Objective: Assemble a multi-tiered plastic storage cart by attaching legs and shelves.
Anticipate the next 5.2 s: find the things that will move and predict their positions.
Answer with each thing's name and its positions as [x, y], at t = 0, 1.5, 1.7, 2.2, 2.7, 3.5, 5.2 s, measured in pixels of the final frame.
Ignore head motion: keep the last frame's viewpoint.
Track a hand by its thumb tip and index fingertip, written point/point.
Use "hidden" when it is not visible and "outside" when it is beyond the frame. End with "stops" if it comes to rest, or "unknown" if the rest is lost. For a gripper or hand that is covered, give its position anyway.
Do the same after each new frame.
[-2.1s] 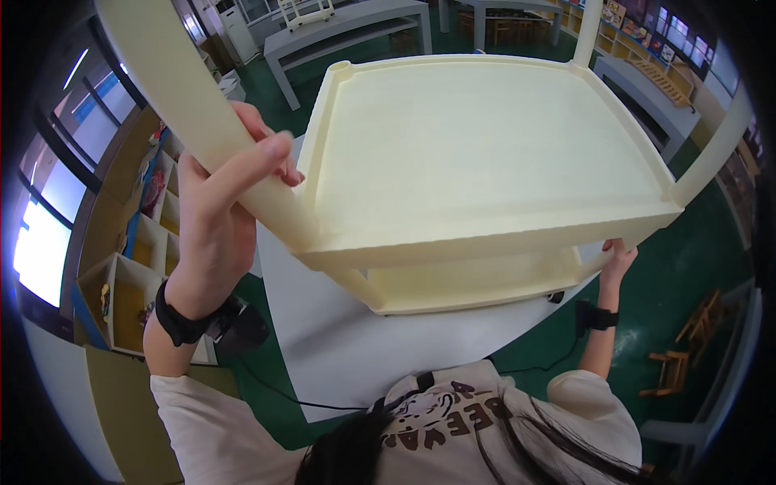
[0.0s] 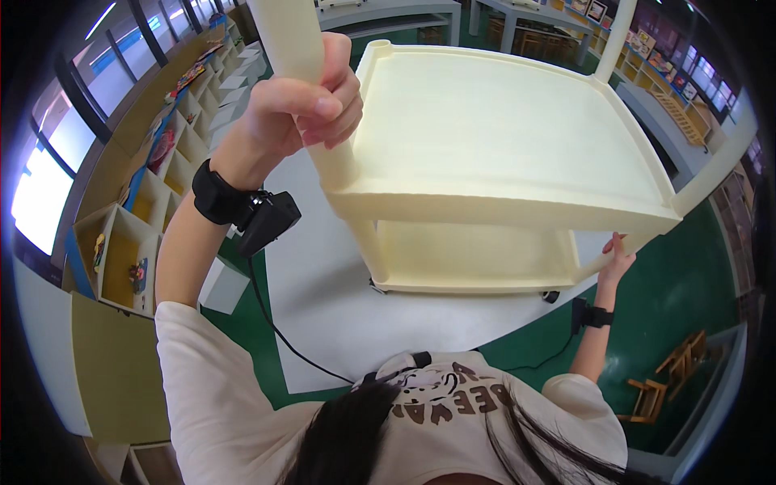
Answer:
cream plastic wheeled cart frame: [491, 170] [450, 177] [400, 172] [405, 184] [371, 202] [381, 200] [407, 176]
left hand: [327, 109]/[308, 88] [228, 44]/[234, 36] [213, 55]/[209, 61] [177, 128]/[199, 97] [329, 342]/[254, 296] [280, 337]/[251, 316] [258, 278]/[260, 260]
right hand: [616, 233]/[617, 238] [545, 286]/[551, 277] [470, 317]/[476, 302] [357, 343]/[371, 322] [334, 348]/[332, 324] [495, 253]/[481, 217] [336, 309]/[331, 290]

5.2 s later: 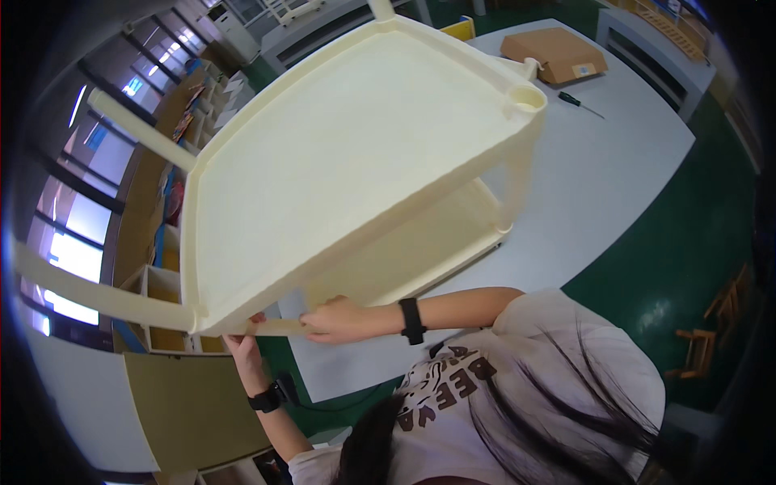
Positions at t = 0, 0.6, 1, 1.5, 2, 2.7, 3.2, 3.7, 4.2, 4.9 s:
cream plastic wheeled cart frame: [352, 194] [356, 187] [343, 187] [326, 198] [316, 224] [322, 206] [354, 179] [366, 181] stops
cream plastic tube leg: hidden hidden hidden [428, 130] [429, 135] [442, 151] [509, 175] [552, 130] [635, 18] [580, 10]
left hand: [240, 322]/[242, 306] [241, 309]/[241, 313] [238, 309]/[233, 310] [222, 325]/[230, 321] [223, 352]/[230, 338] [209, 335]/[218, 321] [238, 311]/[244, 317] [248, 309]/[251, 315] stops
right hand: [311, 334]/[306, 318] [564, 181]/[558, 177] [474, 142]/[474, 142] [444, 151]/[445, 140] [454, 153]/[451, 137] [471, 159]/[469, 151] [519, 187]/[520, 180] [575, 176]/[580, 171] [615, 33]/[603, 14] outside

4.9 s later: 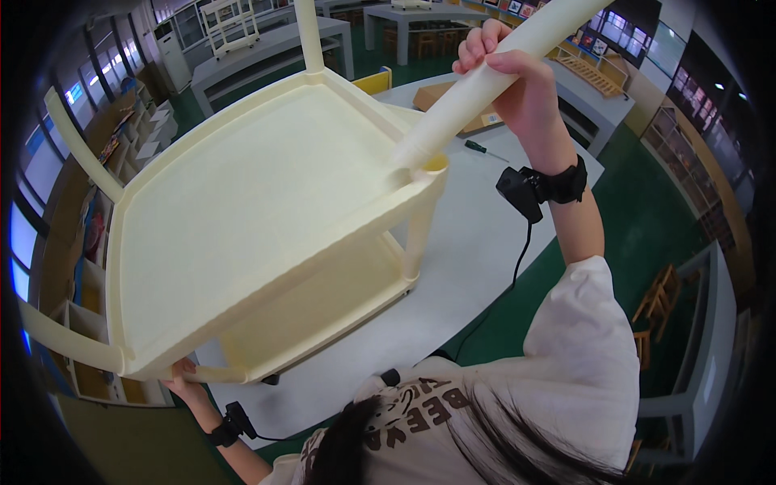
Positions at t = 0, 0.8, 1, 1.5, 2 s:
cream plastic wheeled cart frame: [279, 236] [287, 233] [287, 230] [274, 222] [279, 217]
cream plastic tube leg: [500, 70] [453, 56] [449, 46] outside outside
left hand: [175, 357]/[175, 360] [168, 357]/[162, 348] [171, 363]/[164, 347] [176, 359]/[168, 340] [180, 362]/[170, 341]
right hand: [499, 55]/[497, 53] [436, 50]/[449, 32] [424, 50]/[423, 32] outside unknown

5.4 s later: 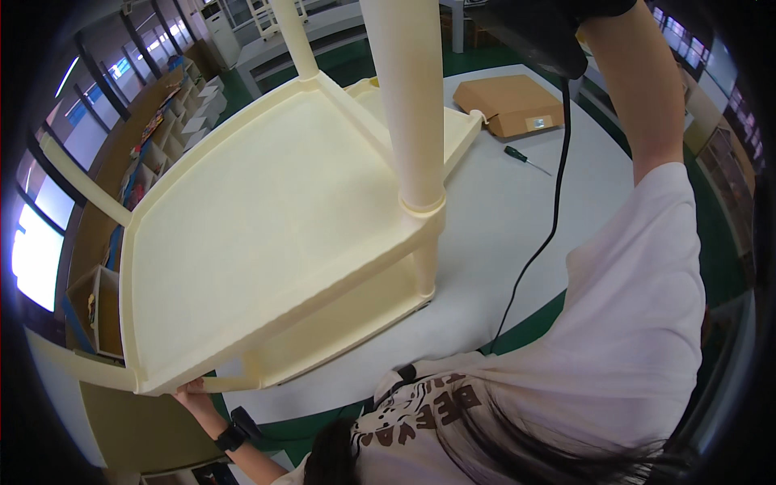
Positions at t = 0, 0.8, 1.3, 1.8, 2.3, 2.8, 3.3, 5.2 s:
cream plastic tube leg: hidden hidden [385, 86] [397, 79] [386, 28] [365, 41] [378, 57] [383, 91]
left hand: [179, 375]/[176, 365] [195, 375]/[189, 365] [212, 384]/[212, 376] [259, 412]/[247, 400] [210, 376]/[198, 354] [191, 366]/[189, 363] [192, 370]/[189, 362] [206, 379]/[192, 361]

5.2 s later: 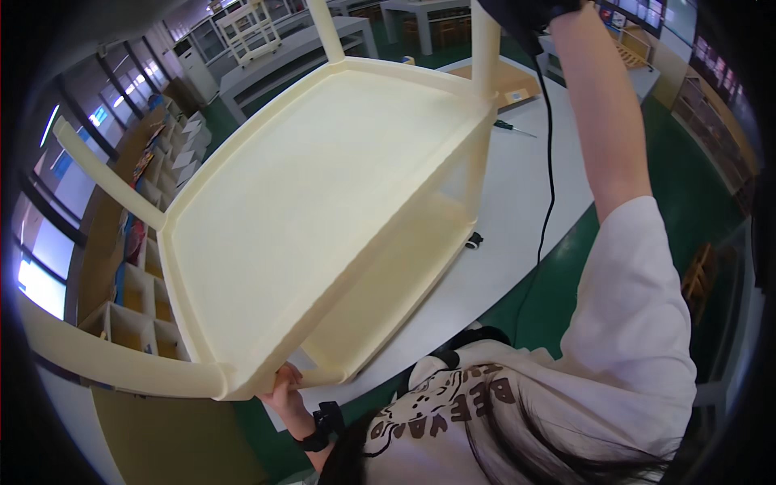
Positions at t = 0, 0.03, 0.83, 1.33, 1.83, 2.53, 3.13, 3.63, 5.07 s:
cream plastic wheeled cart frame: [333, 224] [333, 222] [349, 206] [339, 213] [344, 217] stops
cream plastic tube leg: [485, 36] [485, 37] [430, 45] stops
cream shelf tray with hooks: hidden hidden [456, 94] [456, 94] [456, 94] [426, 95] [438, 88] [447, 74] [547, 91]
left hand: [283, 370]/[263, 352] [283, 368]/[263, 351] [263, 379]/[248, 368] [242, 389]/[229, 384] [233, 425]/[212, 428] [274, 448]/[244, 464] [291, 439]/[268, 438] [305, 434]/[290, 431] [330, 328]/[333, 330]
right hand: outside outside outside [490, 67]/[486, 74] [463, 117]/[457, 113] [443, 141]/[436, 131] [450, 147]/[442, 131] [431, 111]/[443, 102] [588, 103]/[585, 111]

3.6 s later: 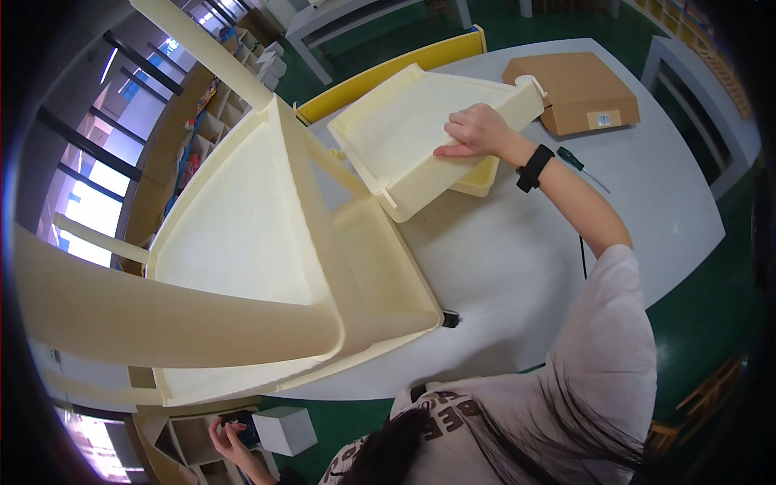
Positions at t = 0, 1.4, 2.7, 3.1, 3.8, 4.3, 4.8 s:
cream shelf tray with hooks: [424, 131] [574, 272] [568, 335] [552, 317] [552, 290] [559, 280] [553, 265]
left hand: [225, 424]/[219, 417] [242, 382]/[247, 381] [313, 368]/[314, 371] [340, 377]/[340, 378] [347, 375]/[347, 378] [359, 385]/[359, 387] [361, 393]/[362, 395]
right hand: [439, 150]/[465, 135] [673, 271]/[662, 274] [580, 347]/[585, 361] [517, 356]/[534, 363] [503, 340]/[516, 344] [506, 329]/[517, 332] [485, 310]/[499, 312]

